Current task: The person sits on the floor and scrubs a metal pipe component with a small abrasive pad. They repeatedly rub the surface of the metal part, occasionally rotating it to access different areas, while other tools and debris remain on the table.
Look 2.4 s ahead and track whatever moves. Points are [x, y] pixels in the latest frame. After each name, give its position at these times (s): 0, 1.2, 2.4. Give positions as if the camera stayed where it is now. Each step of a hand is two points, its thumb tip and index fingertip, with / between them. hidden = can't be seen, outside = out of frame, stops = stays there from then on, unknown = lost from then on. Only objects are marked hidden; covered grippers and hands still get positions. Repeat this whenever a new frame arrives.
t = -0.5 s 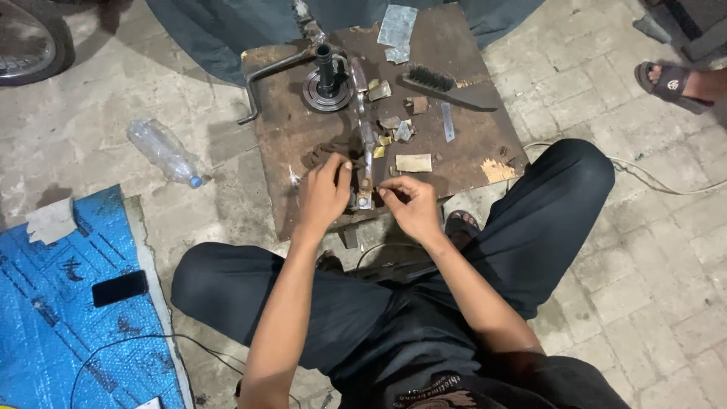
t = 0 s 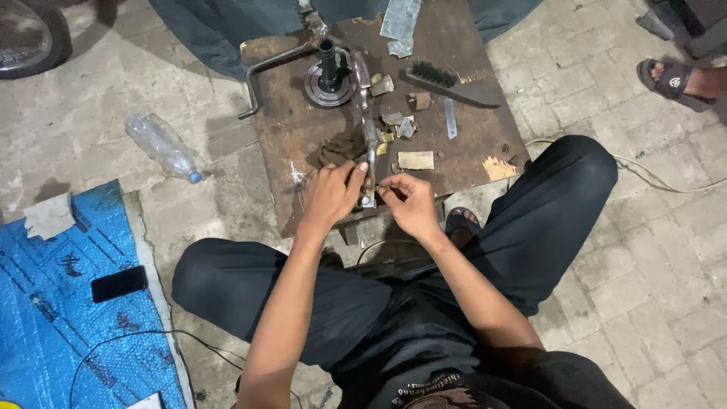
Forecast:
small brown abrasive pad: [376, 189] [454, 136] hidden
left hand: [362, 165]/[354, 169] [368, 179]/[350, 192] [350, 175]/[332, 191]
right hand: [384, 191]/[379, 185] [446, 137]/[447, 131] [404, 185]/[400, 183]

